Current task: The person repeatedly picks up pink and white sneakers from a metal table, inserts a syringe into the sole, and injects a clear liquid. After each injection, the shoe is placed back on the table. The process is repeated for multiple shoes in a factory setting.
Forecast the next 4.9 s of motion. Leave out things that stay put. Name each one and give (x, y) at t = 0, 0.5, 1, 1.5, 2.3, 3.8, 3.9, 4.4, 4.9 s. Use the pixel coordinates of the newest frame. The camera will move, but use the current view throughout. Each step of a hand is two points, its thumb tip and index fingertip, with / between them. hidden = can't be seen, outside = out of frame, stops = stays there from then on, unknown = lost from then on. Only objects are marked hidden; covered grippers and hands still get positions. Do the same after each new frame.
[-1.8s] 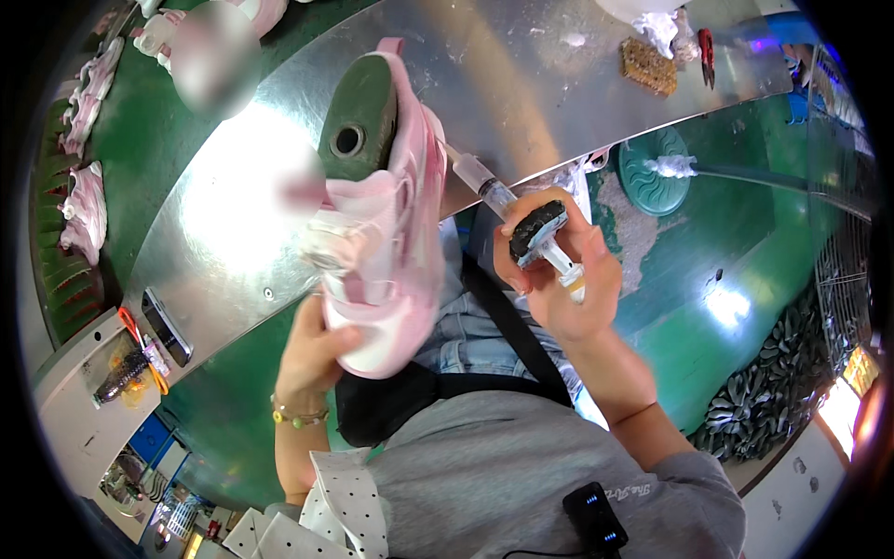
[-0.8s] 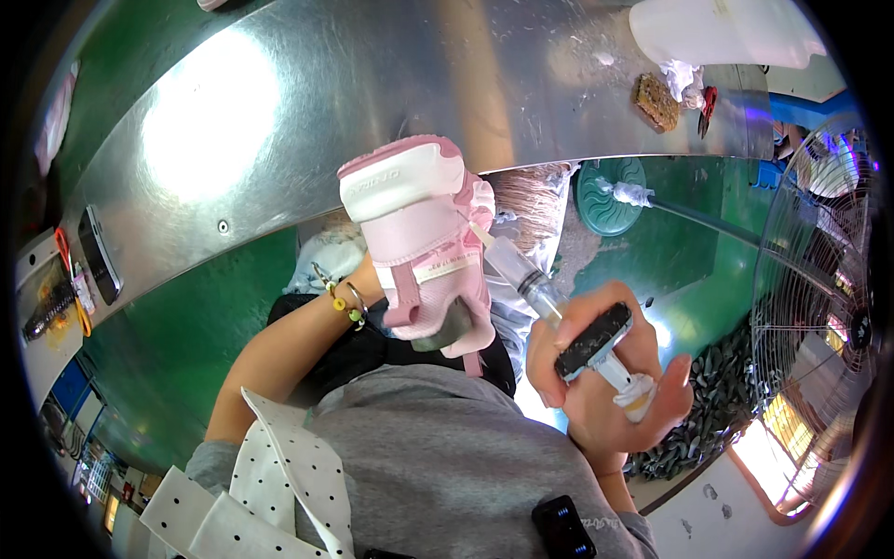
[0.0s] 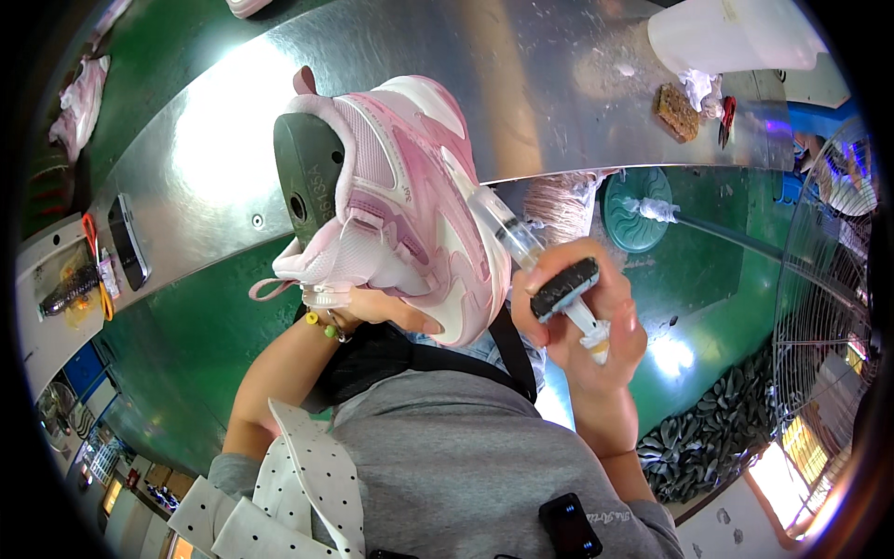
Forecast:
syringe with black grip: (542, 268) (628, 354) (649, 340) (611, 321) (471, 116) (604, 124) (608, 118) (632, 126) (640, 136)
pink and white sneaker: (398, 210) (413, 185) (458, 151) (476, 76) (414, 202) (97, 63) stops
pink and white sneaker: hidden hidden hidden hidden hidden outside outside outside (343, 213)
left hand: (428, 326)/(439, 255) (476, 301)/(491, 240) (544, 227)/(556, 167) (579, 121)/(582, 117) (465, 324)/(494, 252) unknown
right hand: (645, 304)/(530, 271) (719, 393)/(625, 372) (638, 497)/(632, 341) (531, 445)/(594, 333) (451, 284)/(456, 113) (563, 143)/(605, 108) (573, 133)/(607, 103) (639, 155)/(616, 115) (638, 159)/(626, 134)

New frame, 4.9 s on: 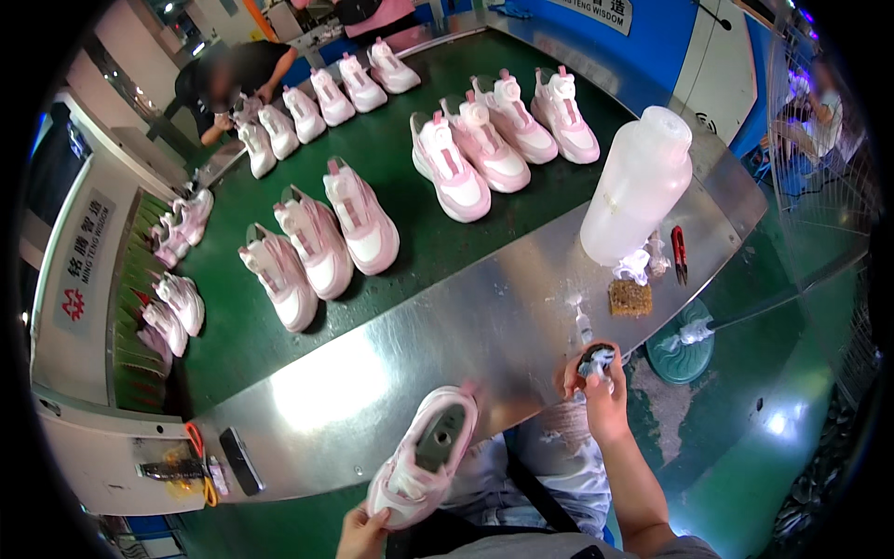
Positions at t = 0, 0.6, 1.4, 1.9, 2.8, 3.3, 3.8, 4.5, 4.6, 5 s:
syringe with black grip: (592, 352) (628, 449) (601, 395) (565, 433) (547, 417) (577, 400) (583, 468) (552, 430) (563, 440) (618, 482)
pink and white sneaker: (423, 458) (496, 419) (490, 370) (467, 371) (439, 354) (496, 424) (518, 465) (472, 443) (472, 443) (491, 434)
left hand: (382, 504)/(383, 496) (522, 414)/(513, 329) (488, 381)/(481, 286) (425, 305)/(431, 258) (354, 336)/(361, 329) (518, 487)/(509, 451) (542, 472)/(533, 434) (503, 517)/(513, 465) (505, 515)/(516, 466) (530, 495)/(541, 460)
right hand: (589, 374)/(587, 351) (739, 502)/(640, 480) (703, 417)/(615, 426) (639, 474)/(566, 441) (577, 441)/(543, 428) (640, 377)/(583, 405) (657, 441)/(592, 479) (632, 404)/(553, 435) (639, 415)/(564, 446) (686, 462)/(624, 494)

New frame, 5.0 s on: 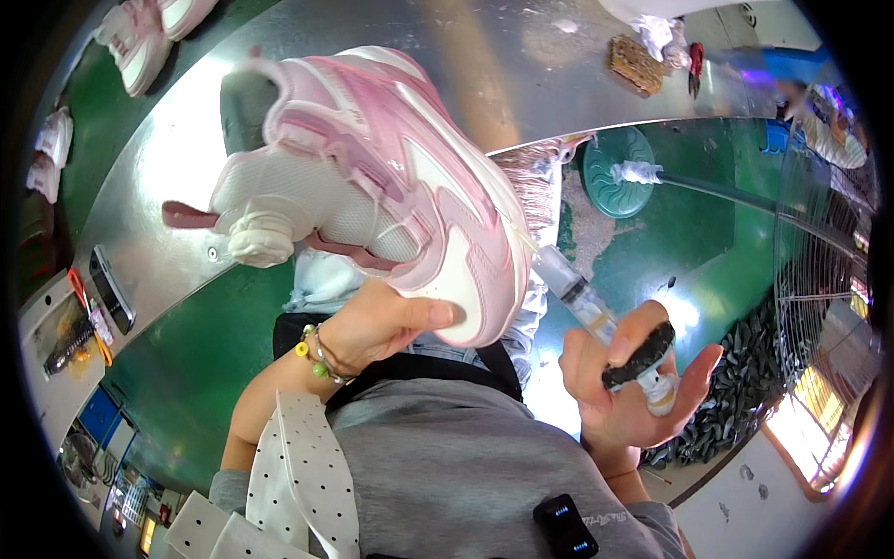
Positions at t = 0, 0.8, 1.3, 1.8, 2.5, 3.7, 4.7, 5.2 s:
syringe with black grip: (609, 333) (661, 318) (664, 306) (500, 87) (565, 89) (769, 302) (709, 171) (584, 224)
pink and white sneaker: (384, 189) (442, 56) (321, 14) (47, 218) (49, 242) stops
pink and white sneaker: (136, 45) (136, 45) (136, 45) (136, 45) (115, 44) (459, 105) (459, 21) (402, 44)
left hand: (445, 316)/(464, 252) (547, 124)/(557, 104) (492, 50)/(527, 55) (54, 215)/(66, 206) (111, 69)/(121, 78) (559, 3)/outside outside unknown
right hand: (725, 342)/(616, 359) (653, 528)/(638, 337) (641, 449)/(639, 310) (527, 156)/(503, 120) (554, 99)/(555, 88) (848, 408)/(806, 379) (841, 303)/(745, 238) (686, 279)/(580, 259)

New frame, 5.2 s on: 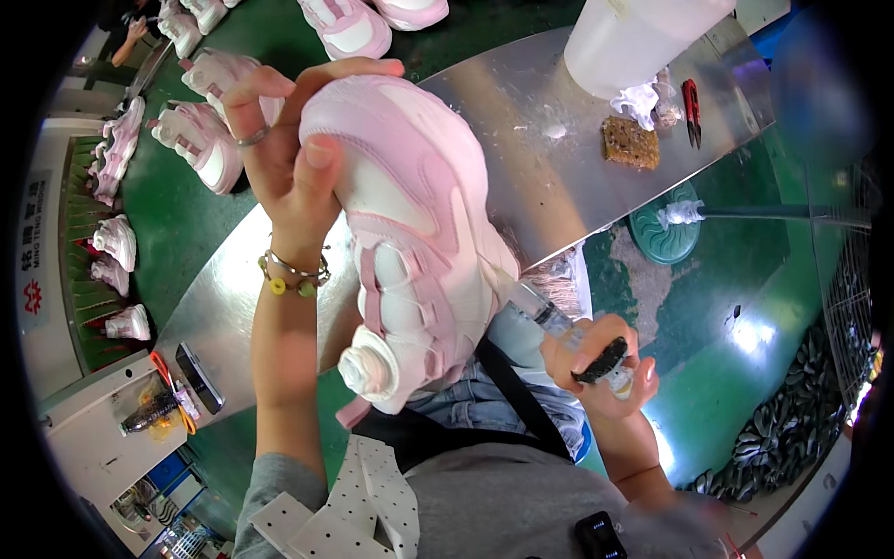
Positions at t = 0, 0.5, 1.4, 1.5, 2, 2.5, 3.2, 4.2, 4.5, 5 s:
syringe with black grip: (576, 340) (568, 348) (589, 307) (606, 339) (585, 390) (550, 314) (630, 411) (638, 392) (631, 400) (531, 281)
pink and white sneaker: (412, 238) (399, 220) (471, 320) (479, 338) (491, 342) (452, 321) (461, 309) (476, 213) (462, 199) (177, 247)
left hand: (330, 140)/(292, 78) (298, 113)/(285, 95) (500, 372)/(494, 320) (508, 357)/(502, 309) (514, 355)/(505, 299) (488, 411)/(486, 333) (496, 397)/(514, 347) (565, 237)/(579, 223) (564, 228)/(580, 208) (187, 270)/(201, 266)
right hand: (667, 368)/(576, 365) (637, 373)/(566, 361) (680, 277)/(603, 313) (701, 288)/(619, 343) (726, 384)/(587, 402) (654, 287)/(551, 314) (722, 413)/(631, 427) (639, 505)/(628, 398) (624, 495)/(619, 411) (550, 336)/(542, 285)

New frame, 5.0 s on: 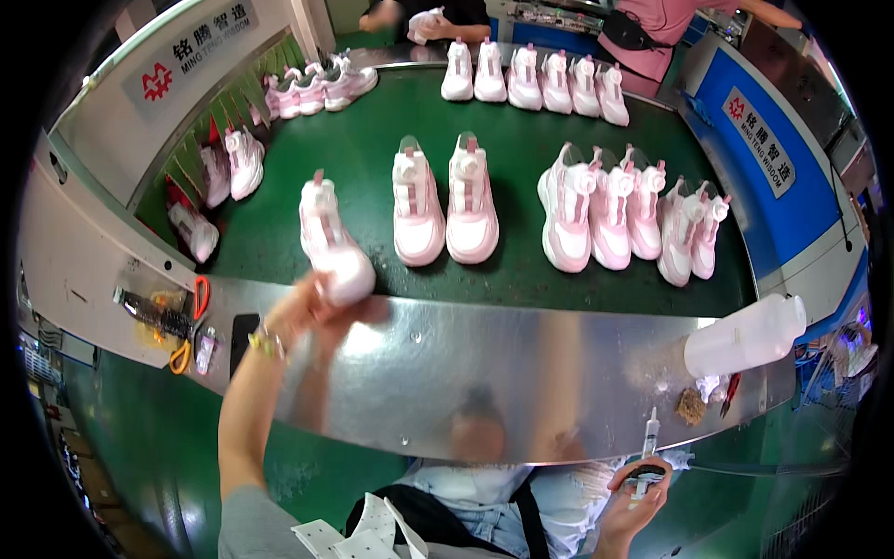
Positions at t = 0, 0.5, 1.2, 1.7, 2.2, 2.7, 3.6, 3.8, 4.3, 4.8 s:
syringe with black grip: (648, 458) (654, 427) (651, 423) (649, 425) (692, 517) (690, 493) (661, 480) (646, 485) (619, 500) (618, 480)
pink and white sneaker: (332, 245) (260, 156) stops
pink and white sneaker: (610, 212) (610, 212) (587, 226) (503, 434) (615, 456) (625, 448) (613, 418) (603, 414) (559, 399) (518, 367)
left hand: (329, 273)/(337, 280) (486, 177)/(500, 176) (562, 250)/(570, 258) (397, 448)/(379, 431) (654, 446)/(677, 400) (659, 450)/(682, 385) (647, 394)/(652, 329) (641, 372)/(645, 315) (609, 298)/(607, 275) (510, 296)/(507, 277)
right hand: (657, 483)/(643, 463) (656, 437)/(647, 431) (641, 424)/(648, 418) (639, 429)/(639, 423) outside/(701, 540) (750, 526)/(703, 512) (708, 512)/(658, 500) (685, 507)/(637, 501) (648, 513)/(611, 513) (638, 497)/(602, 487)

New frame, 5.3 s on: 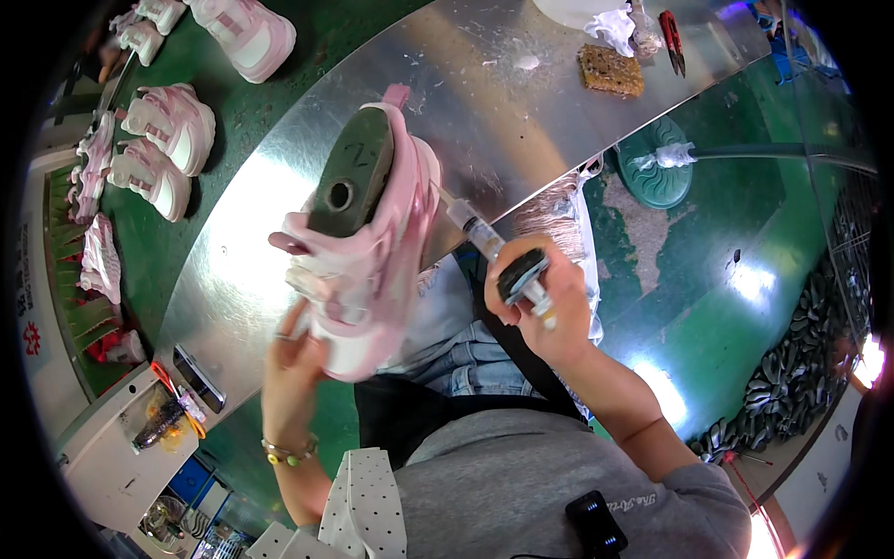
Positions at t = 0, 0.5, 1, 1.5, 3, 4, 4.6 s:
syringe with black grip: (500, 254) (585, 313) (556, 389) (496, 257) (628, 377) (504, 244) (543, 137)
pink and white sneaker: (366, 238) (460, 327) (480, 326) (407, 286) (415, 208) (143, 256) hidden
pink and white sneaker: (149, 177) (149, 177) (149, 177) (149, 177) (149, 177) (149, 177) (135, 209)
left hand: (324, 341)/(307, 299) (518, 324)/(508, 277) (522, 340)/(521, 289) (467, 409)/(479, 339) (522, 232)/(540, 207) (161, 277)/(180, 273) (143, 204)/(146, 198)
right hand: (562, 256)/(498, 269) (707, 222)/(616, 328) (750, 440)/(573, 411) (616, 193)/(497, 261) (661, 548)/(608, 384) (520, 325)/(523, 242) (522, 158)/(541, 134)

